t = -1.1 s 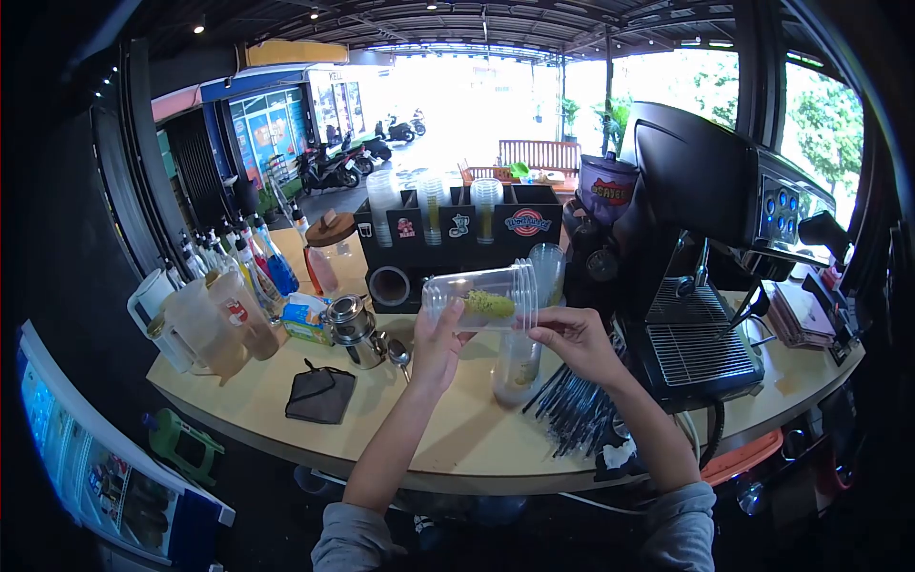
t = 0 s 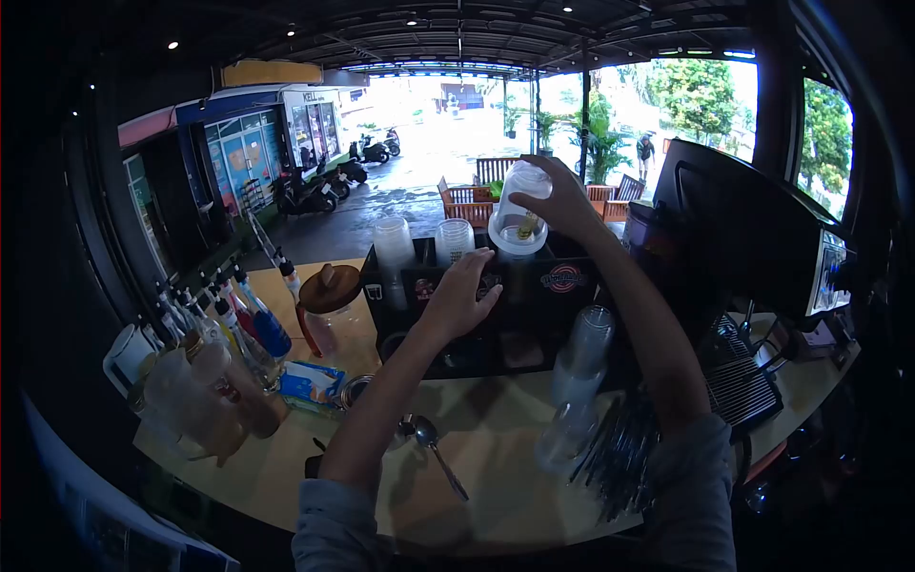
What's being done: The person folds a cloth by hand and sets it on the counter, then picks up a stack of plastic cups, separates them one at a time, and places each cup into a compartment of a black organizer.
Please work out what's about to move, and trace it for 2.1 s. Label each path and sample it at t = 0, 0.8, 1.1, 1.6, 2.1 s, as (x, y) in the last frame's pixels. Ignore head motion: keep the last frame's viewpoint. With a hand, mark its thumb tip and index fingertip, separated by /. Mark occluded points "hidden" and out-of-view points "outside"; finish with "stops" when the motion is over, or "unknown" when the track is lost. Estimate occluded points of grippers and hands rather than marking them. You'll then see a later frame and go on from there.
short stack of clear plastic cups with yellow-green print: (520, 209) (513, 245) (513, 248) (519, 253) (519, 253)
left hand: (500, 286)/(490, 247) (495, 299)/(493, 260) (496, 301)/(495, 262) (542, 381)/(543, 356) (543, 415)/(547, 403)
right hand: (511, 196)/(523, 152) (499, 245)/(504, 213) (500, 250)/(507, 216) (569, 374)/(580, 356) (564, 465)/(575, 408)

